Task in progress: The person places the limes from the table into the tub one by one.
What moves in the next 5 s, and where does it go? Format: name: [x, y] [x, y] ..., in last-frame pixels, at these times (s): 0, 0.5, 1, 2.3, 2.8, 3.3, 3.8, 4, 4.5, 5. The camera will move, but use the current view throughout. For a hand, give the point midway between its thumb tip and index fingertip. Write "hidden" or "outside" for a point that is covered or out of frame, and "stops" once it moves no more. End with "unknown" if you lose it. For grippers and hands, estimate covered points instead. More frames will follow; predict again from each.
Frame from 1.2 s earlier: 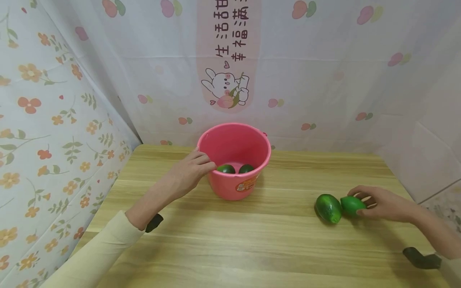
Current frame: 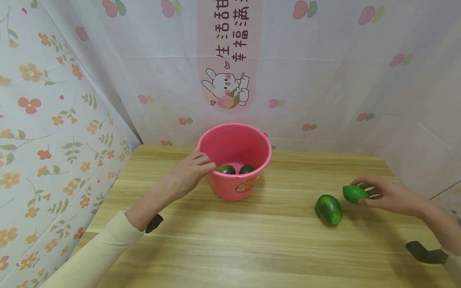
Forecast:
small bright green lime: [356, 194] [355, 188] [354, 184] [344, 175] [336, 173] [332, 172] [327, 170] [324, 169] [319, 167] [314, 164]
right hand: [359, 195] [358, 189] [357, 185] [347, 176] [341, 174] [335, 172] [331, 170] [328, 170] [323, 168] [318, 164]

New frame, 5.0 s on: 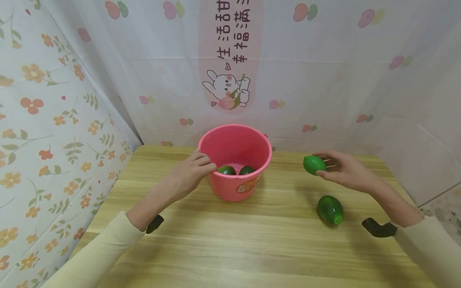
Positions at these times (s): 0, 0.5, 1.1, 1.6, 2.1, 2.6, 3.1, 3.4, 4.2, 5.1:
small bright green lime: [314, 165] [310, 162] [305, 156] [296, 149] [283, 143] [262, 140] [250, 139] [240, 170] hidden hidden
right hand: [318, 165] [314, 161] [308, 156] [299, 150] [286, 145] [264, 141] [251, 140] [250, 142] [291, 140] [325, 165]

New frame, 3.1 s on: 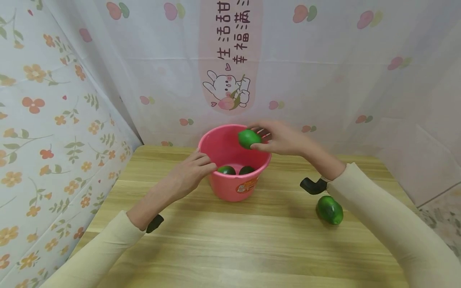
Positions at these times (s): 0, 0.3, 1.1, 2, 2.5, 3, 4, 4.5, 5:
small bright green lime: [250, 139] [240, 170] hidden hidden hidden hidden hidden hidden hidden
right hand: [251, 140] [249, 142] [291, 140] [325, 165] [328, 174] [329, 182] [325, 202] stops

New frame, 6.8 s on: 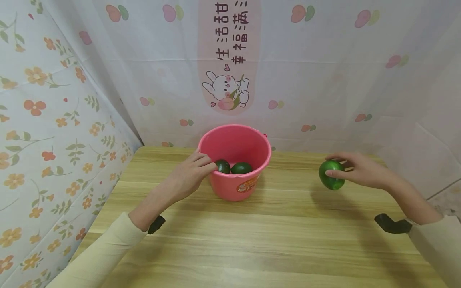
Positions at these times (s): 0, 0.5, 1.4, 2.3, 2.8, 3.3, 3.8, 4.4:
large dark green fruit: [332, 175] [328, 170] [318, 163] [300, 151] [298, 148] [290, 146] [283, 144] [274, 142]
right hand: [330, 168] [327, 164] [318, 156] [300, 143] [297, 141] [290, 139] [282, 137] [272, 136]

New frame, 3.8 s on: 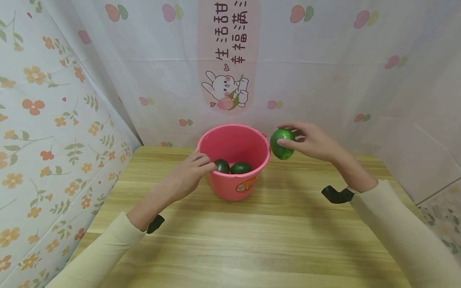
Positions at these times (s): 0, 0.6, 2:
large dark green fruit: [282, 144] [273, 142] [253, 141]
right hand: [281, 137] [271, 136] [249, 136]

